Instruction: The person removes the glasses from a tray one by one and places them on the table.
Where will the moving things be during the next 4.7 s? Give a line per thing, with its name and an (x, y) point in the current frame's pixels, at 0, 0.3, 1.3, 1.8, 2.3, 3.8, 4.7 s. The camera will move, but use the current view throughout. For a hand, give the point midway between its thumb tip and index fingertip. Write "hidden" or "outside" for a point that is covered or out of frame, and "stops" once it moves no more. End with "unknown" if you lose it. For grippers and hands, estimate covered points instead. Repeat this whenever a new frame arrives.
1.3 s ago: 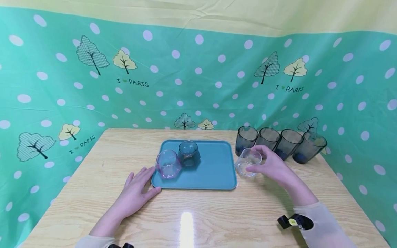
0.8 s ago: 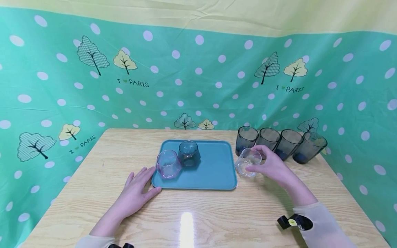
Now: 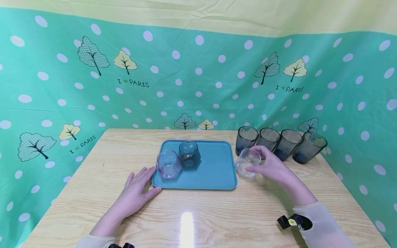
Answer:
right hand: (247, 158) (247, 158) (249, 144) (222, 142) (196, 142) (185, 149) (185, 150)

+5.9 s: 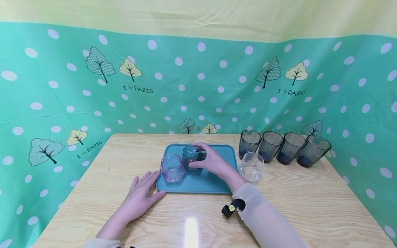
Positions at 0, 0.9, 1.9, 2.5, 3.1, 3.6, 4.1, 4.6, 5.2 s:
short smoky gray faceted glass: (192, 158) (194, 155) (209, 149) (242, 148) (271, 149) (282, 151) (287, 155) (284, 160) (280, 163)
right hand: (188, 154) (190, 151) (208, 145) (242, 143) (274, 144) (284, 147) (289, 151) (286, 155) (282, 159)

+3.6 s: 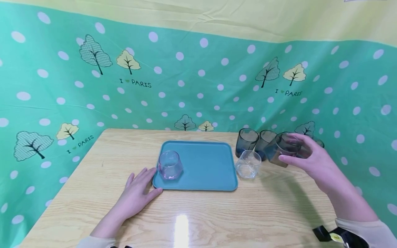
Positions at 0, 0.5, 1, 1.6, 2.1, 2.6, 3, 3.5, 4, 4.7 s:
short smoky gray faceted glass: (282, 150) (286, 154) (282, 159) (278, 162) (276, 163) (274, 165) stops
right hand: (283, 146) (287, 150) (283, 154) (279, 157) (275, 159) (274, 162) (272, 161) (272, 162) (273, 162) (277, 147)

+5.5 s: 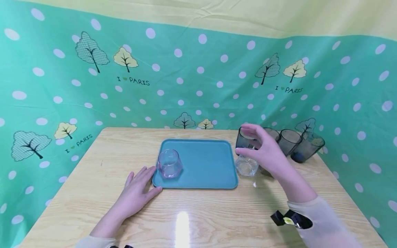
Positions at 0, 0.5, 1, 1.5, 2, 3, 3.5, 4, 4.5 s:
right hand: (238, 137) (215, 138) (198, 137) (180, 143) (170, 149) (164, 159) stops

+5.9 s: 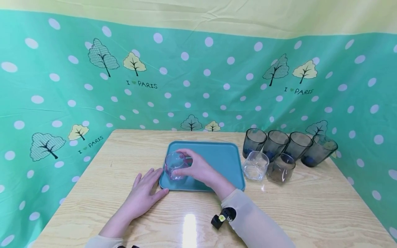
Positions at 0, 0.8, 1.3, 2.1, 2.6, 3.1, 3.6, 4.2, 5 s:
purple tinted faceted glass: (176, 166) (177, 165) (177, 161) (201, 155) (225, 152) (257, 147) (278, 146) (300, 148) (317, 155)
right hand: (171, 162) (171, 160) (173, 156) (199, 149) (224, 147) (258, 142) (282, 139) (307, 142) (323, 150)

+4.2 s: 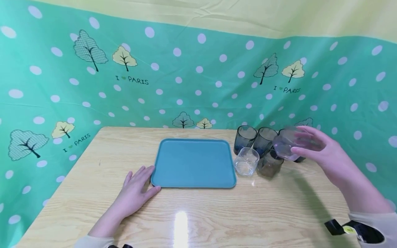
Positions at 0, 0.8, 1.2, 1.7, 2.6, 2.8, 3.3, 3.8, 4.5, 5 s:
purple tinted faceted glass: (289, 145) (304, 151) (303, 157) (298, 160) (294, 164) stops
right hand: (295, 139) (309, 146) (307, 152) (303, 155) (297, 160) (296, 160) (295, 162) (294, 163) (296, 161) (297, 160)

